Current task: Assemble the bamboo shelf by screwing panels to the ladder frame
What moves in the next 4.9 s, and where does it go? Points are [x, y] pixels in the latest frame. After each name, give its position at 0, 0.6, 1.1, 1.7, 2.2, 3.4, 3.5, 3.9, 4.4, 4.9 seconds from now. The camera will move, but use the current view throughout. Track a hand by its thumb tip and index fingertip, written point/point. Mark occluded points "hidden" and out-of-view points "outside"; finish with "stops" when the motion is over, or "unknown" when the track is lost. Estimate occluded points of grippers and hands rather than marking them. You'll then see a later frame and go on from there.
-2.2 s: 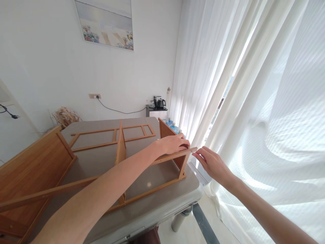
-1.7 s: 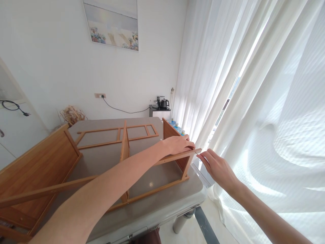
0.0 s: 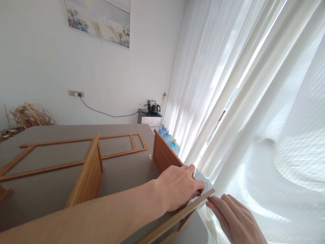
right hand: [213, 206]/[209, 203] [211, 204]/[209, 201] [213, 207]/[211, 205] [218, 211]/[211, 207] [218, 213]/[211, 208] [229, 227]/[218, 215] [230, 227]/[219, 214] [229, 225]/[218, 212] [232, 233]/[219, 212] [235, 229]/[225, 215]

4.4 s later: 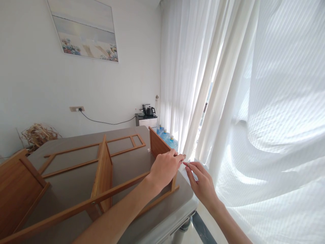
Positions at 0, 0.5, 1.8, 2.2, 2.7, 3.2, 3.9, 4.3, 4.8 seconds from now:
right hand: [189, 170]/[183, 163] [192, 169]/[189, 165] [186, 168]/[183, 166] [184, 166]/[181, 167] [184, 165]/[180, 168] [184, 167]/[182, 170] [188, 169]/[182, 165] [189, 170]/[182, 165] [183, 166]/[180, 167]

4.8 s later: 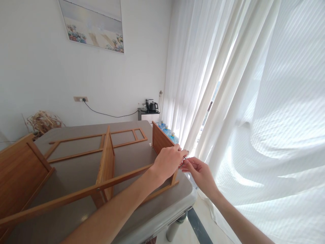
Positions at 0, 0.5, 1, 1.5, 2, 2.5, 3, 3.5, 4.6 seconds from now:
right hand: [186, 161]/[183, 163] [188, 165]/[186, 165] [191, 165]/[186, 163] [184, 162]/[183, 165] [188, 163]/[189, 167] [186, 161]/[185, 165] [188, 166]/[188, 169] [190, 163]/[190, 168] [185, 160]/[186, 166]

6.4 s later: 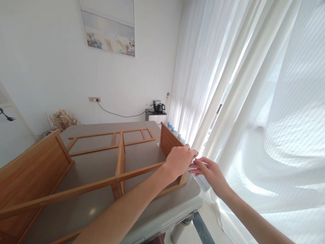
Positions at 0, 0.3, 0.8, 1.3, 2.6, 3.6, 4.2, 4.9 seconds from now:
right hand: [195, 158]/[194, 165] [195, 166]/[196, 169] [200, 164]/[199, 169] [195, 160]/[196, 165] [199, 163]/[200, 167] [203, 161]/[200, 165] [195, 163]/[197, 168] [198, 163]/[199, 166]

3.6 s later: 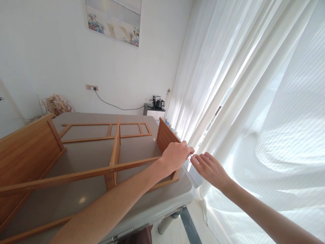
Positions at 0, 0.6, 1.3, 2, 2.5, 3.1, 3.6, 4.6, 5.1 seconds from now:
right hand: [198, 159]/[195, 163] [191, 161]/[192, 165] [193, 161]/[193, 164] [200, 162]/[193, 163] [190, 156]/[191, 161] [194, 162]/[195, 165] [199, 161]/[194, 163] [191, 162]/[193, 165] [194, 161]/[193, 163]

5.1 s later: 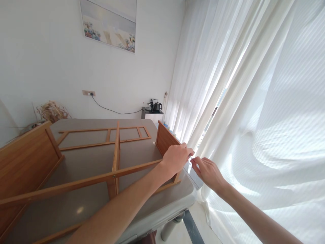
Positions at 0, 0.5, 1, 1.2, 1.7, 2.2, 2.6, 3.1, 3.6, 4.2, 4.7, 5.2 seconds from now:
right hand: [194, 163]/[194, 165] [196, 163]/[195, 169] [196, 161]/[197, 167] [197, 161]/[196, 165] [191, 159]/[192, 164] [190, 157]/[190, 164] [191, 158]/[192, 166] [193, 162]/[193, 166] [198, 162]/[195, 169] [190, 159]/[192, 164] [190, 164]/[192, 168] [194, 162]/[193, 164]

